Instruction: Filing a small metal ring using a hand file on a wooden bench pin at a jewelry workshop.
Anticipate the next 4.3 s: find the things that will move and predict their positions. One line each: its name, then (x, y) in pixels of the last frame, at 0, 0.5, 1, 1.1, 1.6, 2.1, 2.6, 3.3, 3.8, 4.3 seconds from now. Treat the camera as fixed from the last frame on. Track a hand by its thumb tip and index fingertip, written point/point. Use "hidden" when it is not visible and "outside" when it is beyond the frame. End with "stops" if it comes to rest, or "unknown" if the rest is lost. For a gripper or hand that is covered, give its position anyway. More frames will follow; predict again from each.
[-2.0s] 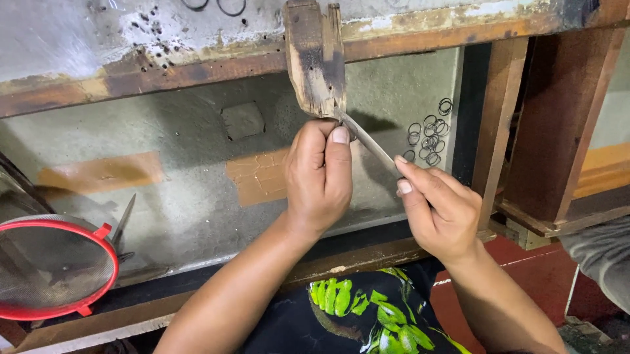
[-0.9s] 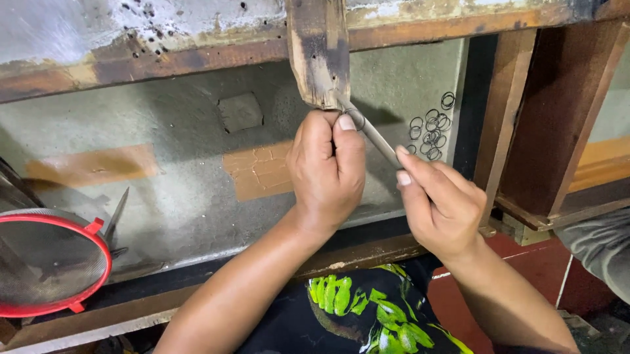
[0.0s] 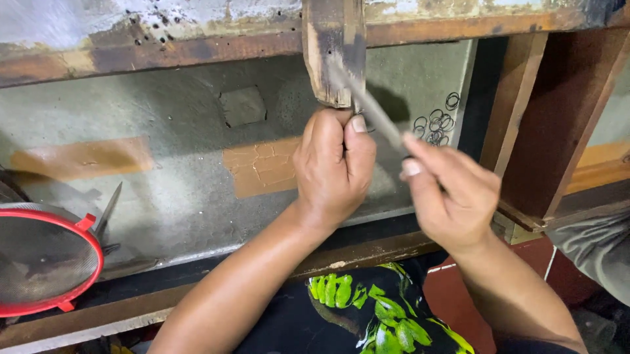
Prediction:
metal hand file: (372, 106) (369, 110) (363, 102) (352, 86) (334, 66) (338, 68) (352, 70) (360, 99) (341, 81) (349, 89)
right hand: (414, 164)/(405, 141) (404, 155)/(399, 139) (403, 147)/(393, 127) (398, 133)/(388, 116) (387, 125)/(384, 101) (389, 127)/(386, 102) (399, 130)/(396, 103) (404, 143)/(398, 122) (391, 130)/(379, 111) (394, 131)/(381, 114)

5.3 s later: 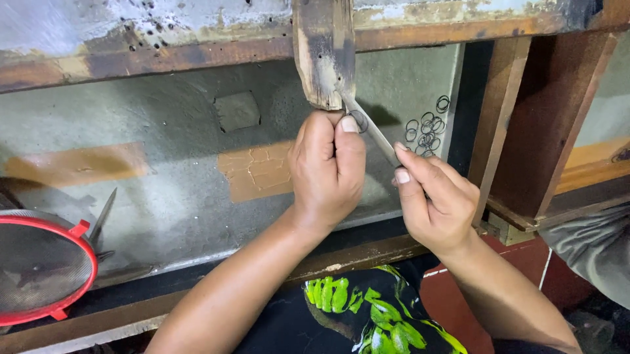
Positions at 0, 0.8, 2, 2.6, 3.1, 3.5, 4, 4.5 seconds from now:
metal hand file: (374, 134) (325, 70) (353, 105) (402, 104) (418, 145) (424, 170) (408, 166) (394, 150)
small dark metal ring: (357, 122) (357, 121) (358, 123) (368, 158) (416, 270) (431, 294) (348, 134) (341, 125)
left hand: (343, 122)/(348, 138) (344, 123)/(346, 136) (344, 124)/(347, 135) (360, 153)/(372, 168) (416, 264)/(429, 289) (439, 291)/(447, 313) (353, 140)/(356, 150) (345, 125)/(353, 140)
right hand: (403, 169)/(395, 150) (379, 130)/(366, 107) (391, 155)/(379, 132) (417, 174)/(421, 138) (428, 209)/(428, 177) (435, 228)/(432, 192) (424, 207)/(423, 179) (417, 189)/(415, 162)

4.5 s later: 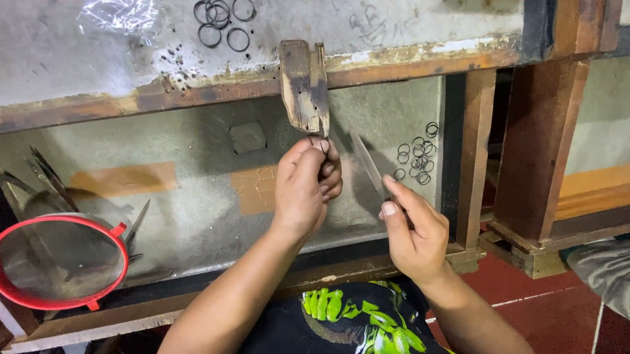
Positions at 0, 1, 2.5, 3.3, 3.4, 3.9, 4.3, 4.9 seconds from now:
metal hand file: (370, 167) (350, 156) (329, 132) (391, 186) (395, 194) (388, 225) (393, 222) (388, 191)
small dark metal ring: (323, 146) (321, 142) (321, 143) (353, 201) (362, 219) (368, 262) (371, 269) (355, 221)
left hand: (326, 146)/(333, 158) (322, 140)/(328, 155) (321, 139)/(326, 156) (352, 199)/(361, 216) (356, 217)/(364, 228) (361, 262)/(365, 243) (364, 271)/(364, 248) (346, 215)/(354, 216)
right hand: (392, 201)/(388, 178) (380, 191)/(371, 173) (361, 171)/(351, 152) (371, 229)/(381, 201) (371, 251)/(382, 224) (373, 280)/(379, 260) (387, 278)/(385, 256) (390, 237)/(372, 223)

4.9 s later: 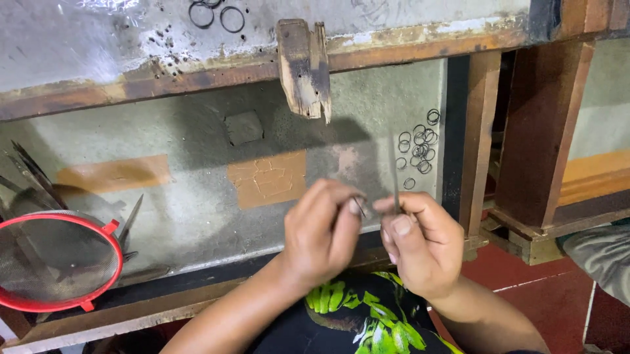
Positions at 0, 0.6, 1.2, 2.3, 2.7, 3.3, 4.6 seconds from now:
metal hand file: (394, 175) (345, 124) (316, 101) (402, 151) (414, 216) (419, 216) (407, 222)
small dark metal ring: (360, 206) (329, 136) (331, 135) (350, 168) (372, 247) (380, 261) (372, 249)
left hand: (351, 200)/(359, 201) (320, 133)/(331, 138) (319, 128)/(328, 140) (343, 162)/(352, 161) (362, 252)/(360, 234) (370, 268)/(370, 256) (368, 257)/(358, 234)
right hand: (398, 222)/(378, 208) (372, 173)/(365, 143) (354, 149)/(340, 123) (399, 197)/(403, 174) (389, 247)/(382, 238) (395, 257)/(385, 243) (385, 261)/(383, 242)

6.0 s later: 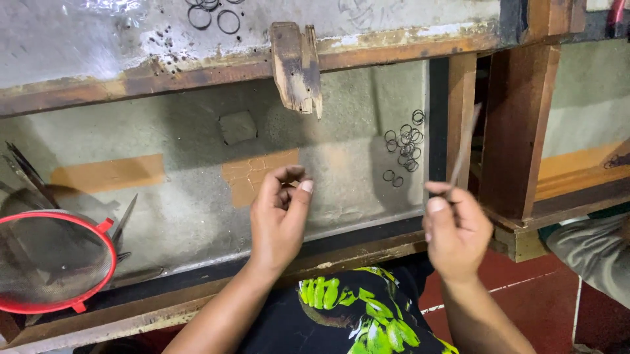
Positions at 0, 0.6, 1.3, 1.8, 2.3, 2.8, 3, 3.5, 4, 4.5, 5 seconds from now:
metal hand file: (463, 155) (363, 180) (328, 132) (369, 66) (375, 52) (385, 48) (392, 44) (360, 60) (333, 98) (350, 93) (352, 98)
small dark metal ring: (228, 22) (228, 22) (228, 22) (228, 22) (229, 21) (232, 51) (251, 67) (295, 104) (335, 137) (341, 144) (342, 146)
left hand: (301, 184)/(298, 172) (337, 201)/(332, 186) (344, 208)/(341, 194) (264, 142)/(252, 120) (259, 64)/(234, 36) (251, 79)/(236, 66) (245, 80)/(241, 72) (249, 88)/(244, 83) (331, 149)/(330, 133) (338, 154)/(347, 148) (340, 155)/(346, 152)
right hand: (434, 200)/(427, 184) (372, 211)/(367, 204) (339, 154)/(328, 150) (371, 123)/(355, 121) (376, 117)/(359, 113) (383, 115)/(364, 110) (388, 109)/(368, 106) (367, 121)/(350, 117) (338, 148)/(337, 141) (354, 143)/(345, 146) (351, 144)/(344, 135)

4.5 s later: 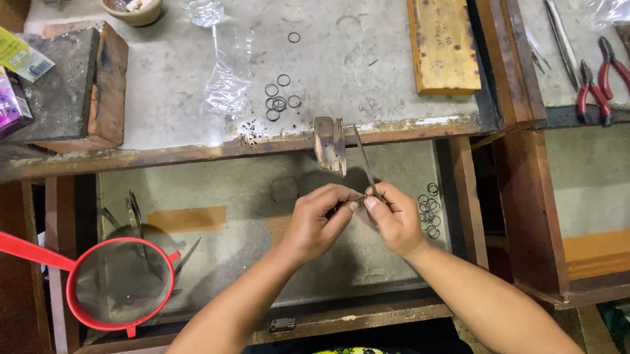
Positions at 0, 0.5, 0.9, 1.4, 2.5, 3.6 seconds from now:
metal hand file: (365, 161) (366, 163) (363, 163) (365, 167) (370, 181) (362, 180)
left hand: (354, 199)/(361, 195) (355, 200)/(360, 199) (352, 197)/(356, 196) (346, 199)/(349, 195) (352, 205)/(356, 202) (348, 203)/(349, 211)
right hand: (369, 198)/(362, 201) (365, 197)/(361, 190) (358, 200)/(359, 194) stops

